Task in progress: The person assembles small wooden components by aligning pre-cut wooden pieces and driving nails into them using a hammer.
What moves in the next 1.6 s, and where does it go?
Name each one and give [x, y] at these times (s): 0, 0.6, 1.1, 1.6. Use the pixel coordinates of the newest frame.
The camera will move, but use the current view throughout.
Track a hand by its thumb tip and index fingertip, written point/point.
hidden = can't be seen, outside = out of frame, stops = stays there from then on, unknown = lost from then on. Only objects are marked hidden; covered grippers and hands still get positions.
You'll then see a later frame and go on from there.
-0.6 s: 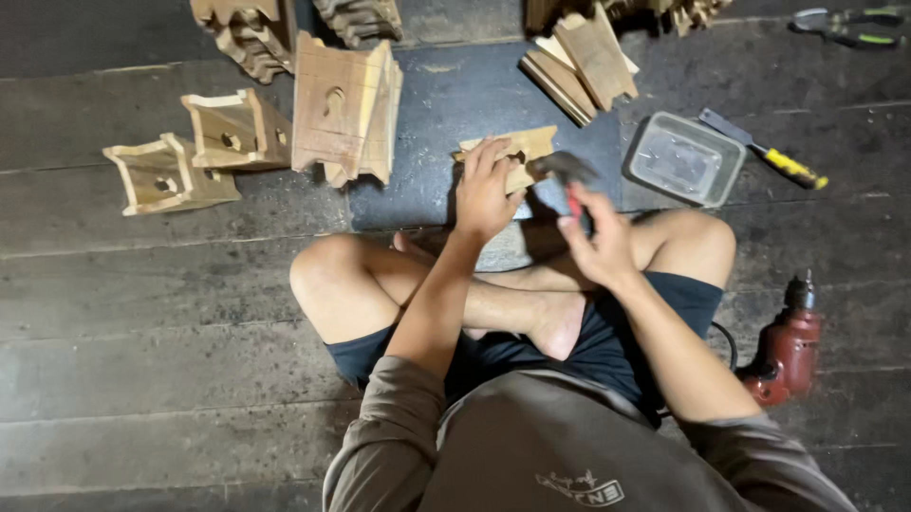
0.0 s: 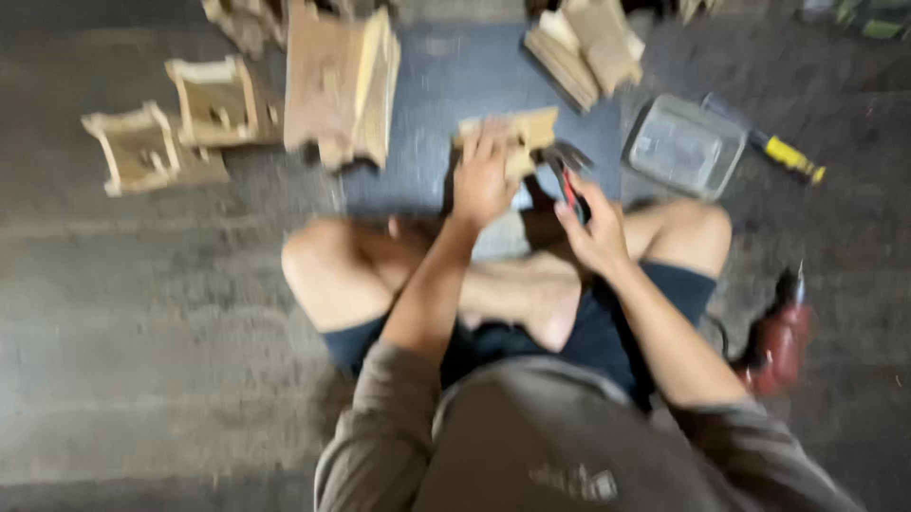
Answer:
claw hammer with red and black handle: [565, 174] [594, 171] [621, 193] [548, 182]
left hand: [518, 182]/[506, 148] [512, 180]/[507, 152] [507, 182]/[507, 146] [506, 182]/[501, 122]
right hand: [560, 204]/[569, 178] [591, 210]/[614, 177] [591, 233]/[632, 200] [544, 210]/[551, 184]

